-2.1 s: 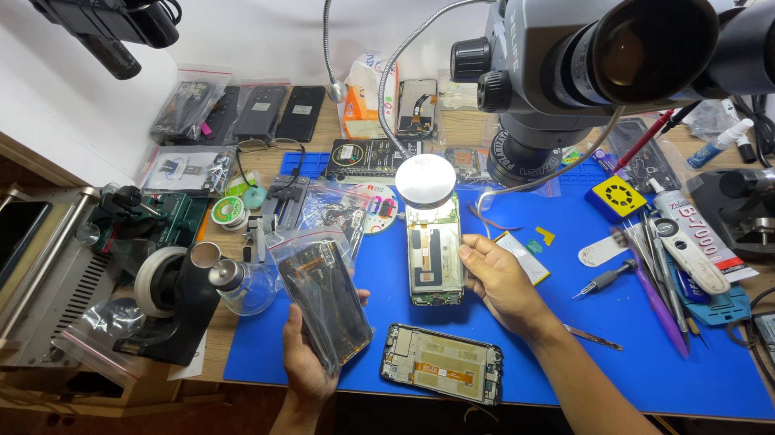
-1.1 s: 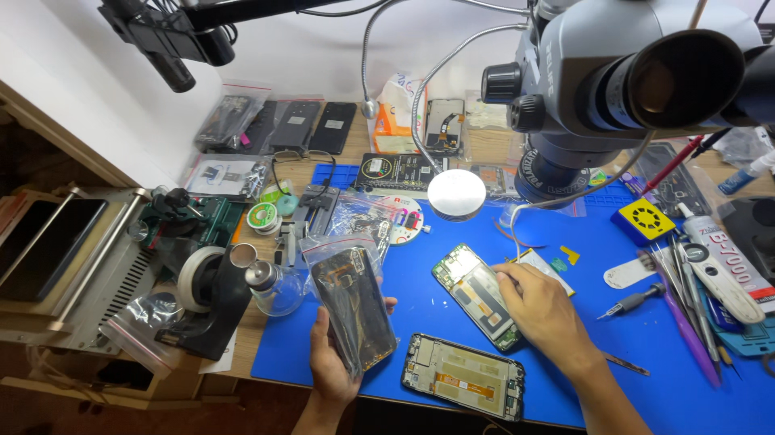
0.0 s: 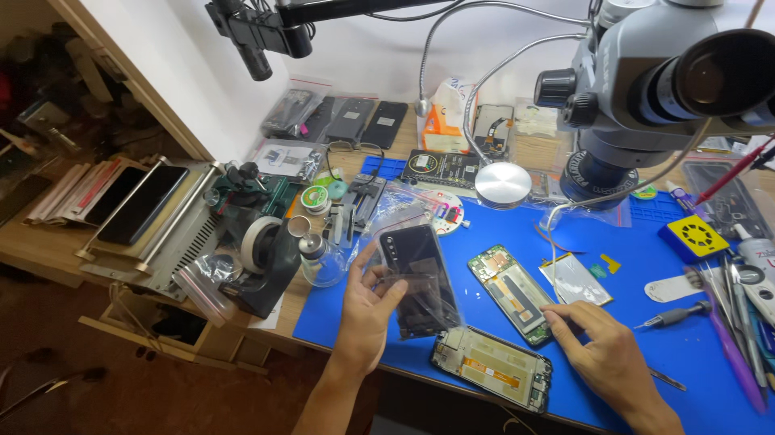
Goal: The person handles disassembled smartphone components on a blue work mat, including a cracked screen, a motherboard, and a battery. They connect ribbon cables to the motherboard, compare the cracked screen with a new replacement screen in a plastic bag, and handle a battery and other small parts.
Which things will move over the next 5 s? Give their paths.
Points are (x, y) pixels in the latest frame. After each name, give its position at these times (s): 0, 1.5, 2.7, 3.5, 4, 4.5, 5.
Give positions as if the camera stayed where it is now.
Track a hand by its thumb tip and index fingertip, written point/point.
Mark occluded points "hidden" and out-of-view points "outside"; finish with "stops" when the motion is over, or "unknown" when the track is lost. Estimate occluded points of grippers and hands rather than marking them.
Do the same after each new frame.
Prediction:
zip bag with black phone housing and screen: (414, 275) (358, 246) (411, 267) stops
orange ribbon cable: hidden hidden (548, 287) (519, 259) stops
left hand: (402, 284)/(376, 243) (338, 260)/(321, 237) (392, 271)/(380, 244) stops
right hand: (548, 322)/(542, 311) (505, 366)/(508, 332) (574, 308)/(567, 309) (528, 271)/(521, 268) (530, 274)/(523, 268) stops

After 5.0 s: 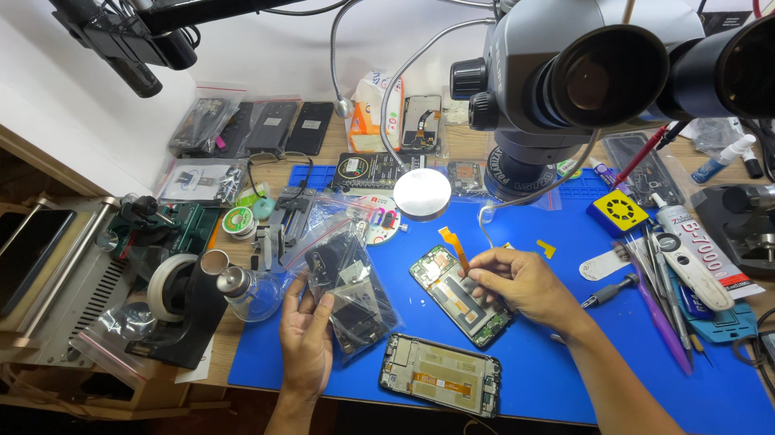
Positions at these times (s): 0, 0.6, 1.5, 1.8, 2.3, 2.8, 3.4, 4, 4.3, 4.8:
orange ribbon cable: (460, 251) (462, 257) (482, 260) (506, 263) (459, 293) (459, 293) (459, 293) (459, 293) (459, 288) (480, 254)
silver phone battery: (504, 274) (504, 274) (504, 274) (504, 274) (504, 274) (504, 276) (510, 275) (537, 248) (544, 247) (544, 247)
right hand: (473, 275)/(464, 271) (471, 277)/(464, 274) (499, 282)/(493, 284) (529, 290)/(520, 282) (507, 300)/(501, 289) (512, 286)/(512, 267) (521, 302)/(520, 274) (535, 274)/(537, 259) (467, 285)/(475, 285) (487, 274)/(466, 263)

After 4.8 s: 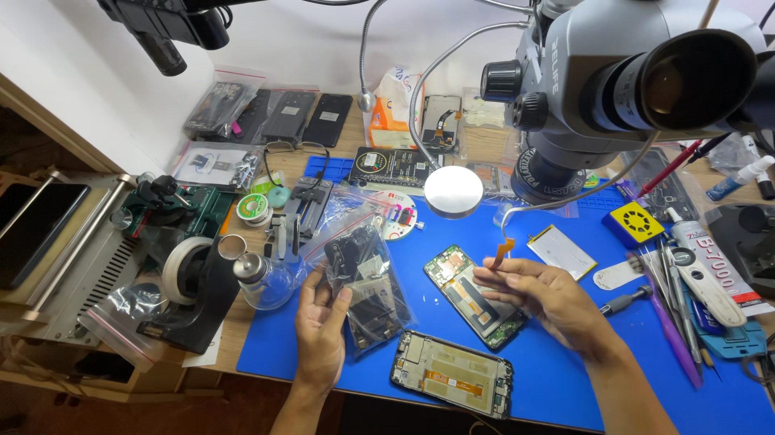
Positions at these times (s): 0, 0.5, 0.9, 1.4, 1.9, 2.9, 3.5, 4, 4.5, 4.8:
orange ribbon cable: (500, 256) (484, 271) (482, 280) (511, 276) (509, 281) (498, 267) (482, 272) (468, 298) stops
grey charging cable: (614, 180) (614, 180) (614, 180) (614, 180) (614, 180) (614, 180) (614, 180) (614, 180) (643, 190) (671, 173)
right hand: (508, 276)/(485, 264) (487, 282)/(481, 265) (483, 283)/(475, 261) (509, 270)/(498, 249) (505, 275)/(488, 257) (497, 274)/(492, 251) (489, 282)/(482, 277) (553, 291)/(546, 285) (543, 273)/(544, 274) (700, 274)/(701, 273)

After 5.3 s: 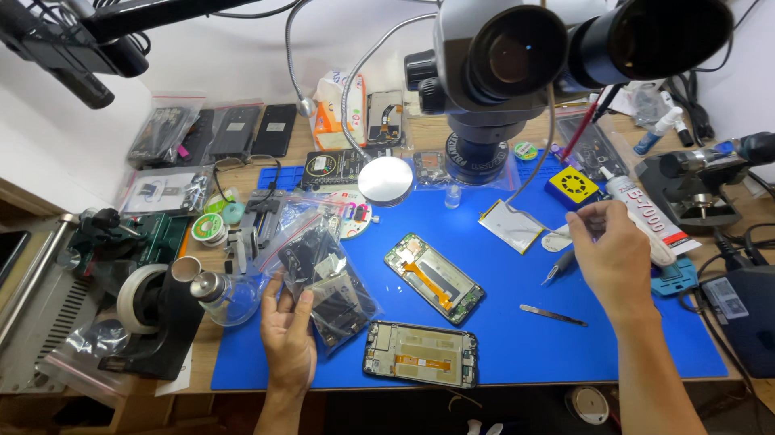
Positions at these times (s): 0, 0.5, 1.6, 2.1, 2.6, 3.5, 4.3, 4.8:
zip bag with black phone housing and screen: (325, 283) (325, 281) (324, 283) (325, 283) (267, 271) (315, 254) (365, 298) (403, 287)
phone frame with green motherboard: (434, 278) (434, 278) (434, 278) (434, 278) (434, 278) (434, 278) (466, 235) (469, 237)
phone screen assembly with orange flex: (420, 354) (420, 354) (420, 354) (420, 354) (420, 354) (422, 351) (475, 291) (498, 309)
orange ribbon cable: (427, 283) (427, 283) (427, 283) (427, 283) (427, 283) (427, 283) (460, 241) (465, 241)
silver phone battery: (511, 226) (504, 219) (498, 237) (499, 242) (502, 247) (552, 234) stops
left hand: (306, 295)/(284, 269) (307, 295)/(285, 269) (306, 296)/(284, 269) (312, 300)/(287, 266) (258, 298)/(221, 271) (303, 269)/(275, 241) (354, 301)/(333, 270) (380, 291)/(369, 252)
right hand: (568, 220)/(576, 220) (506, 237)/(516, 219) (523, 239)/(503, 237) (529, 238)/(517, 232) (519, 244)/(513, 232) (407, 379)/(422, 317) (432, 297)/(471, 277) (450, 307)/(450, 280)

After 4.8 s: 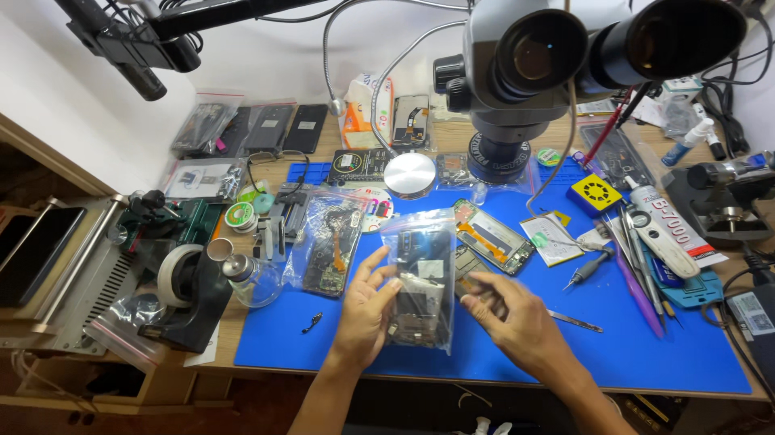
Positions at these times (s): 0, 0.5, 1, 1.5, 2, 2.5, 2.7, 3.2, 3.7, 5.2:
zip bag with black phone housing and screen: (420, 280) (397, 298) (393, 295) (394, 285) (374, 303) (383, 319) (385, 323) (392, 325) (393, 313) (403, 302)
phone frame with green motherboard: (490, 238) (490, 238) (490, 238) (484, 228) (494, 230) (479, 259) (481, 267) (482, 269) (467, 235) (449, 270)
orange ribbon cable: (483, 243) (483, 243) (483, 243) (480, 237) (486, 240) (484, 276) (488, 285) (489, 285) (451, 233) (434, 253)
left hand: (398, 282)/(390, 246) (377, 287)/(374, 253) (373, 281)/(368, 250) (431, 303)/(365, 234) (375, 266)/(421, 272) (389, 277)/(430, 321) (398, 281)/(433, 319) (409, 270)/(419, 276) (455, 328)/(408, 252) (463, 314)/(415, 232)
right hand: (465, 303)/(467, 277) (515, 261)/(508, 252) (531, 238)/(521, 231) (482, 250)/(506, 222) (513, 217)/(500, 219) (493, 238)/(474, 243) (494, 244)/(474, 248) (495, 242)/(477, 249) (487, 243)/(479, 224) (472, 243)/(461, 255)

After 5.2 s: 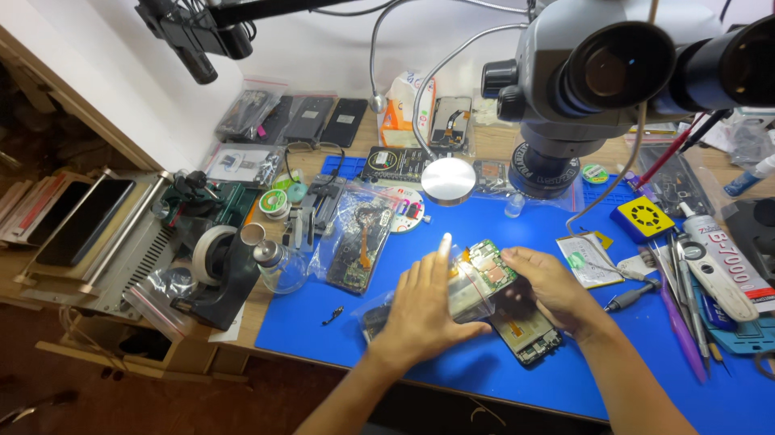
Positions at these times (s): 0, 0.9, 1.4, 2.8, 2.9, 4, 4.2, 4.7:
zip bag with black phone housing and screen: (424, 304) (421, 306) (424, 298) (409, 308) stops
phone frame with green motherboard: (475, 278) (424, 303) (424, 298) (408, 305) stops
orange ribbon cable: (461, 259) (428, 285) hidden (404, 310) stops
silver phone battery: (590, 260) (590, 260) (590, 260) (573, 245) (573, 246) (465, 221) (460, 211) (474, 196)
zip bag with phone board and orange flex: (357, 240) (357, 240) (357, 240) (362, 219) (362, 220) (396, 243) (397, 243) (404, 243)
left hand: (485, 325)/(444, 235) (418, 353)/(381, 283) (444, 328)/(380, 270) (371, 244)/(351, 220) (366, 241)/(342, 218) (383, 229)/(384, 216) (384, 224)/(387, 214) (390, 219)/(398, 214)
right hand: (502, 253)/(489, 264) (456, 285)/(452, 298) (428, 308)/(434, 300) (572, 252)/(588, 230) (572, 247)/(579, 234) (484, 208)/(481, 197) (483, 201)/(482, 191) (487, 197)/(490, 185)

